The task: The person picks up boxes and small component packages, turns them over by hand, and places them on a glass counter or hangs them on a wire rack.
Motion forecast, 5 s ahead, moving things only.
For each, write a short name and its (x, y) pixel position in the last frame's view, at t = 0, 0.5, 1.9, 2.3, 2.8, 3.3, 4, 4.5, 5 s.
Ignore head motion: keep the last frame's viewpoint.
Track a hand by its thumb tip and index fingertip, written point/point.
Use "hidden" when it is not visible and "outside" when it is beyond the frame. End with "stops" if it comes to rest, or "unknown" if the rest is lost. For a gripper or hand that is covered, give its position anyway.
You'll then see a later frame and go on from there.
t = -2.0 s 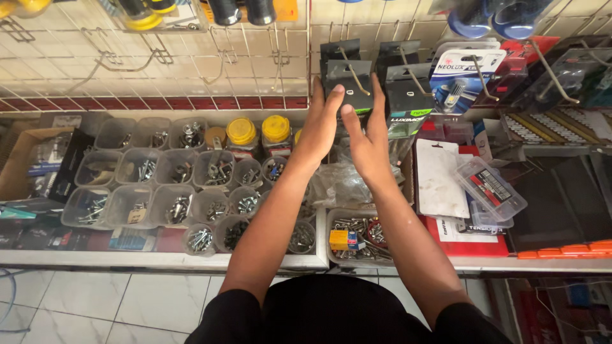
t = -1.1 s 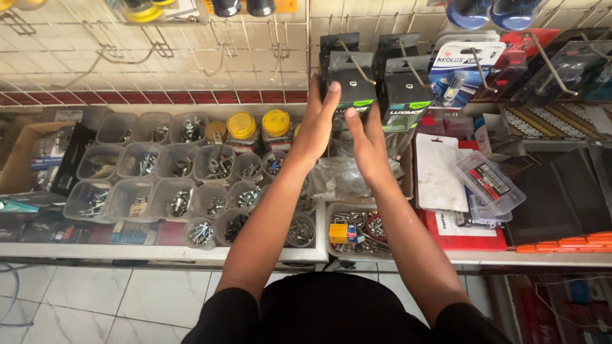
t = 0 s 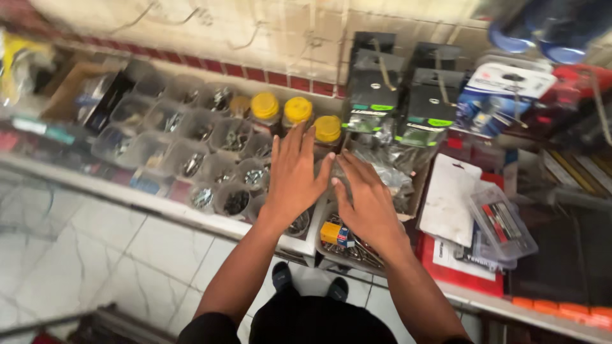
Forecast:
left hand: (330, 157)/(311, 126) (311, 216)/(289, 184) outside outside outside outside unknown
right hand: (337, 183)/(340, 155) (324, 222)/(322, 192) outside outside outside outside outside outside outside

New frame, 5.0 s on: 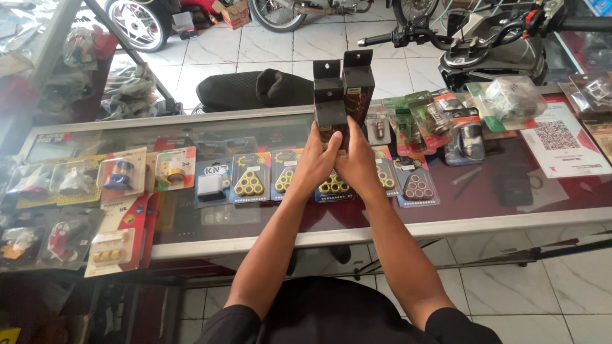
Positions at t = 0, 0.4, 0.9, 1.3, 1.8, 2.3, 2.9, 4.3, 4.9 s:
black spring box with hang tab: (331, 117) (333, 118) (341, 118) (346, 131) (351, 160) (391, 224) (513, 324) outside outside
left hand: (337, 134)/(330, 123) (340, 137)/(328, 121) (334, 148)/(320, 118) (346, 165)/(327, 130) (352, 193)/(335, 157) (381, 250)/(374, 203) (460, 343)/(487, 275) outside outside
right hand: (334, 144)/(350, 116) (333, 147)/(350, 115) (340, 153)/(363, 121) (354, 160)/(370, 131) (357, 186)/(375, 156) (389, 241)/(420, 215) (478, 323)/(544, 330) outside outside

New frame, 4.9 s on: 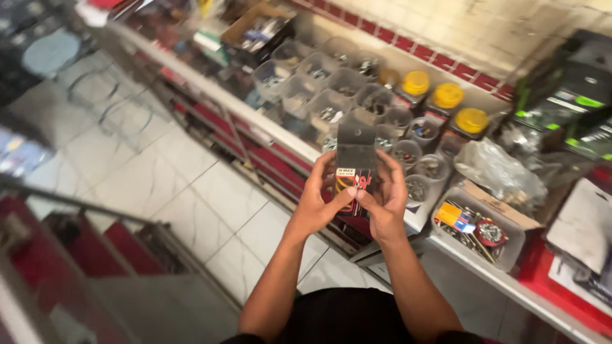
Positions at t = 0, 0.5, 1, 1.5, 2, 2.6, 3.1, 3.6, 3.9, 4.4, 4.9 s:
black spring box with hang tab: (355, 167) (433, 150) (495, 109) (576, 36) (576, 14) outside outside outside outside outside outside
left hand: (355, 189)/(340, 150) (427, 173)/(413, 138) (469, 138)/(461, 83) (533, 78)/(540, 7) (540, 57)/outside (552, 34)/outside (582, 8)/outside outside outside outside (554, 10)/outside
right hand: (355, 191)/(376, 151) (419, 178)/(449, 146) (444, 164)/(494, 119) (496, 111)/(559, 64) (505, 88)/(562, 53) (505, 61)/(566, 32) (508, 56)/(560, 33) (514, 30)/(604, 12) (515, 34)/(587, 2) (525, 27)/outside (517, 35)/(585, 4)

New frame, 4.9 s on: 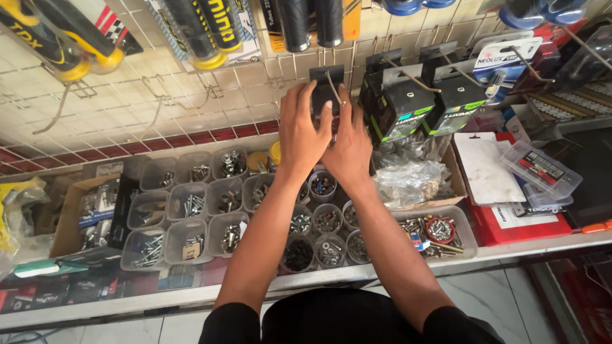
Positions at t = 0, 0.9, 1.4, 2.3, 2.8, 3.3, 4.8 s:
black spring box with hang tab: (327, 97) (361, 111) (361, 111) hidden hidden hidden hidden
left hand: (328, 104)/(314, 80) (327, 169)/(314, 149) (325, 234)/(307, 213) outside outside outside unknown
right hand: (317, 127)/(344, 85) (337, 185)/(339, 148) (341, 244)/(322, 215) outside outside outside unknown

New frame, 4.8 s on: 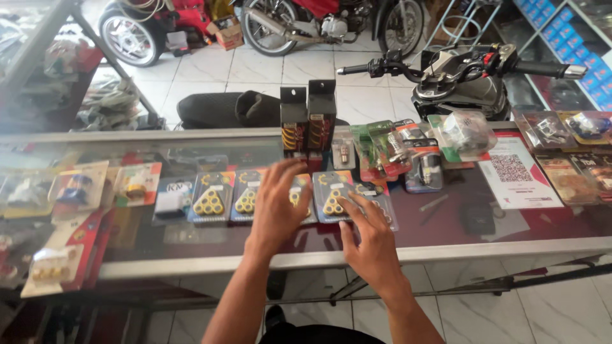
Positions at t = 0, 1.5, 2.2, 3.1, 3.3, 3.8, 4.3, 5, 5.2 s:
black spring box with hang tab: (294, 121) (295, 134) (310, 179) (348, 210) (380, 222) (416, 268) outside outside outside
left hand: (308, 185)/(304, 166) (301, 161)/(289, 128) (314, 186)/(311, 167) (356, 245)/(331, 185) (371, 250)/(355, 193) (400, 278)/(407, 233) outside/(484, 341) outside outside
right hand: (344, 224)/(341, 198) (314, 182)/(318, 147) (312, 216)/(332, 165) (346, 237)/(374, 190) (366, 247)/(404, 202) (387, 290)/(451, 258) outside outside outside

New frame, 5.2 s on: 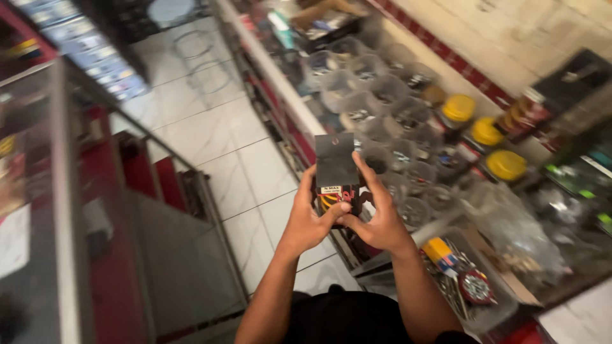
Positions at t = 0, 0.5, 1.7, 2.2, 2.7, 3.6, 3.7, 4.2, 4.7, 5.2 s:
black spring box with hang tab: (337, 182) (431, 174) (573, 128) (571, 115) (575, 118) (551, 125) (551, 125) (551, 125) hidden hidden
left hand: (348, 205)/(330, 166) (452, 199)/(445, 139) (562, 132)/(597, 65) (581, 128)/(589, 61) (566, 133)/(578, 84) (456, 168)/(473, 128) (441, 173)/(455, 137) (316, 197)/(308, 163) (186, 266)/(164, 246) outside/(68, 343)
right hand: (335, 217)/(357, 155) (430, 200)/(481, 157) (534, 138)/outside (554, 144)/outside (551, 144)/outside (468, 180)/(489, 151) (451, 182)/(469, 154) (323, 197)/(321, 167) (192, 264)/(174, 244) (120, 338)/(93, 325)

